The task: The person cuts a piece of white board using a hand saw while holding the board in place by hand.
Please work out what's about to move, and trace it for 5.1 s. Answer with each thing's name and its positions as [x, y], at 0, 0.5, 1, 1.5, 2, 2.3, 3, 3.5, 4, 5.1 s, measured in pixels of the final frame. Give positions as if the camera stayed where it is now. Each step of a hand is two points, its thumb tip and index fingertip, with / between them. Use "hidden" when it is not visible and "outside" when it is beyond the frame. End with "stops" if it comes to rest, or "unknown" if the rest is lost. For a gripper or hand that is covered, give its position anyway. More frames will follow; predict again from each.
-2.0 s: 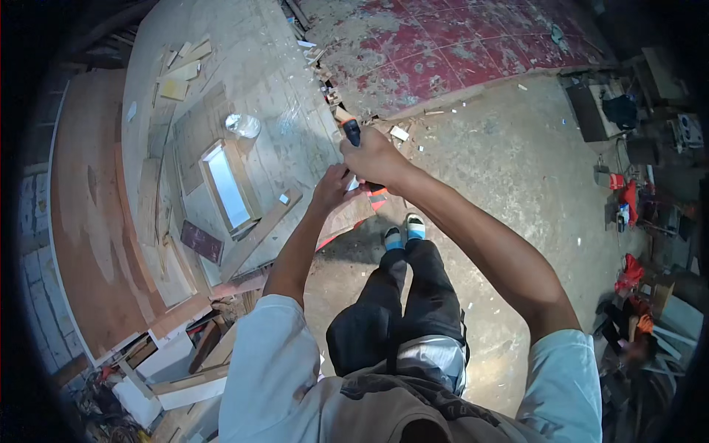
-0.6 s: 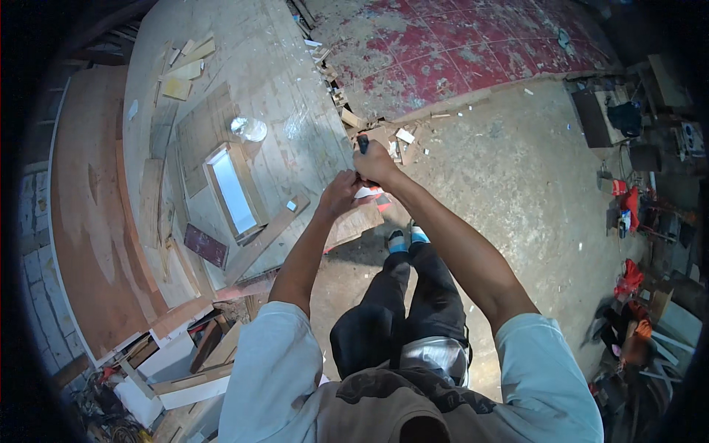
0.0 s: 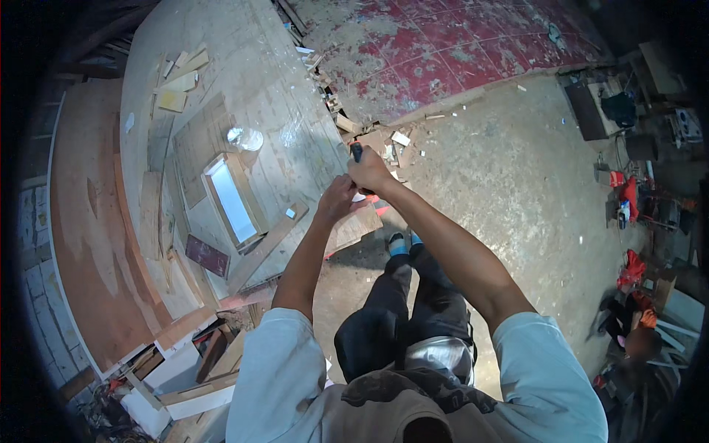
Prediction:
hand saw with orange and black handle: [359, 161] [351, 172] [361, 169] [358, 174] [359, 170] [363, 176] [363, 192] [371, 201] stops
left hand: [365, 202]/[359, 186] [352, 206]/[345, 189] [363, 206]/[359, 190] [357, 205]/[352, 187] [357, 203]/[353, 185] [358, 203]/[351, 185] [360, 201]/[355, 183] [195, 158]/[211, 139] [97, 368]/[89, 322] outside/[114, 390]
right hand: [350, 158]/[355, 163] [340, 174]/[341, 170] [354, 174]/[358, 169] [343, 168]/[350, 173] [351, 183]/[355, 175] [360, 196]/[359, 186] [366, 220]/[364, 208] [375, 231]/[372, 216] [371, 229]/[366, 207] [369, 233]/[365, 221]

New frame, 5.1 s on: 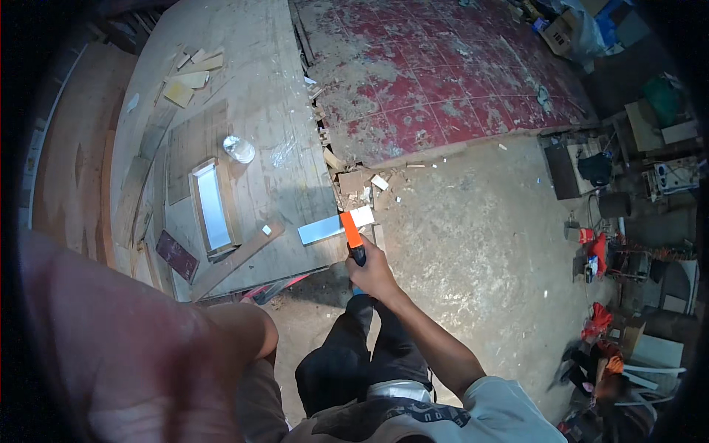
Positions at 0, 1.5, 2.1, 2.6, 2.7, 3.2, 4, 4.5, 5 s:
hand saw with orange and black handle: [351, 231] [356, 237] [350, 259] [362, 266] [360, 248] [361, 283] [366, 282] [366, 289] [367, 270]
left hand: [94, 388]/[84, 291] [343, 237]/[340, 214] [338, 240]/[335, 220] [342, 239]/[339, 219] [345, 237]/[341, 217] [340, 224]/[335, 217] [338, 211]/[334, 215] stops
right hand: [349, 259]/[347, 247] [353, 266]/[353, 250] [350, 285]/[353, 267] [357, 298]/[358, 274] [355, 284]/[357, 269] [356, 319]/[357, 292] [361, 316]/[362, 306] [361, 317]/[363, 310] [360, 302]/[362, 281]

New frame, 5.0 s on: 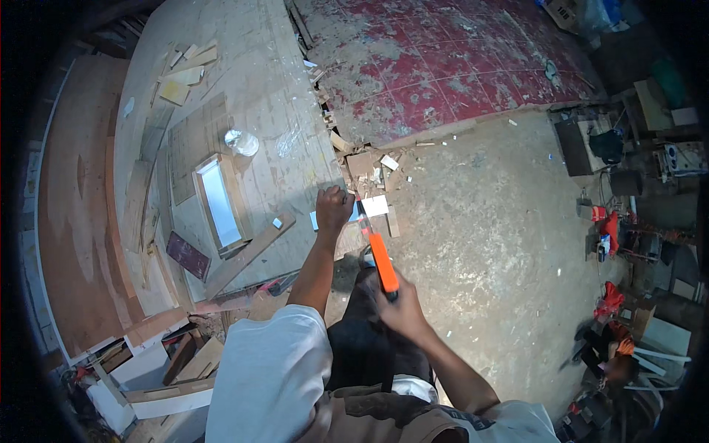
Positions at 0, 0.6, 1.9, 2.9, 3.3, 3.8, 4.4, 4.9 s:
hand saw with orange and black handle: [381, 258] [369, 261] [373, 242] [370, 260] [374, 265] [385, 269] [370, 204] [359, 176]
right hand: [376, 292]/[377, 270] [368, 290]/[368, 278] [370, 265]/[370, 255] [368, 283]/[368, 266] [369, 287]/[369, 268] [379, 300]/[381, 291] [351, 190]/[355, 202] [345, 166]/[353, 190]

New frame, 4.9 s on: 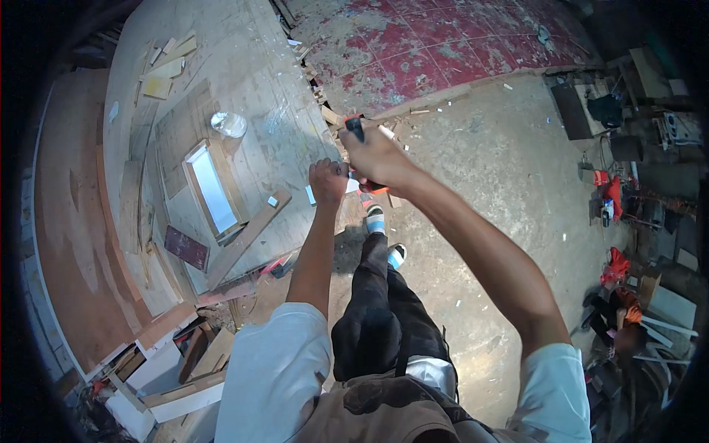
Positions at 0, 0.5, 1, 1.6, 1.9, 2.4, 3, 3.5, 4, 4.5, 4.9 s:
hand saw with orange and black handle: [358, 141] [344, 146] [351, 154] [360, 150] [353, 147] [350, 146] [356, 155] [364, 143] [360, 147] [375, 162] [361, 142]
right hand: [343, 132]/[352, 156] [330, 138]/[337, 159] [337, 143]/[344, 163] [346, 142]/[351, 161] [339, 142]/[344, 160] [340, 146]/[346, 160] [349, 155]/[352, 165] [347, 129]/[353, 140] [350, 150]/[354, 158] [355, 164]/[355, 164] [349, 153]/[349, 160]

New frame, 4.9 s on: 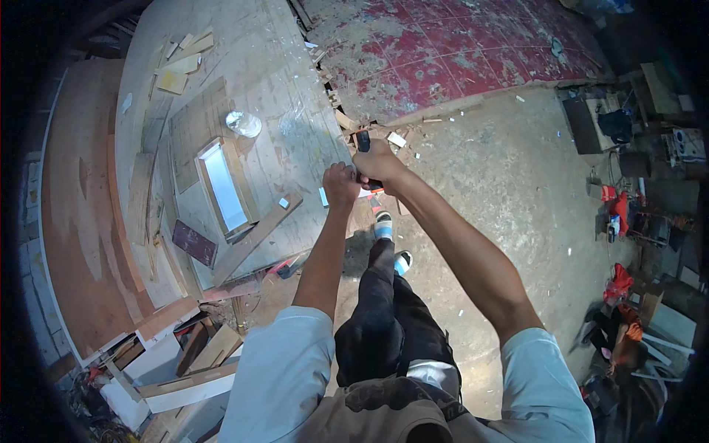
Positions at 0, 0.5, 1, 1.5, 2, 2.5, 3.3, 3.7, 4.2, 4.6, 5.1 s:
hand saw with orange and black handle: [366, 151] [359, 156] [370, 167] [372, 163] [364, 153] [357, 165] [374, 176] [379, 194] [371, 195] [370, 171] [400, 184]
right hand: [353, 161]/[354, 168] [354, 165]/[353, 170] [358, 169]/[357, 170] [356, 173]/[358, 170] [354, 165]/[352, 168] [350, 171]/[354, 167] [365, 195]/[366, 189] [374, 221]/[373, 204] [371, 225]/[369, 216] [371, 193]/[370, 183] [374, 148]/[382, 177]

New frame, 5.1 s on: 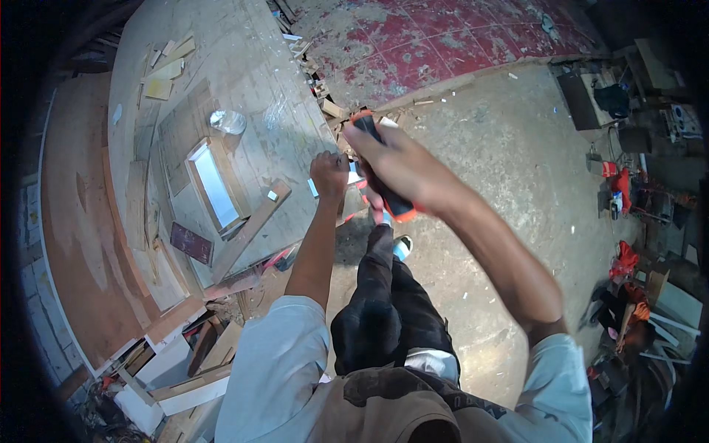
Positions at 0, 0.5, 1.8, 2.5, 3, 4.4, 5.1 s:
hand saw with orange and black handle: [378, 164] [363, 146] [360, 135] [361, 142] [355, 143] [351, 140] [355, 151]
right hand: [348, 129]/[360, 158] [342, 128]/[345, 129] [337, 131]/[343, 133] [342, 137]/[344, 138] [344, 144]/[345, 148] [336, 146]/[341, 147] [341, 154]/[345, 158]

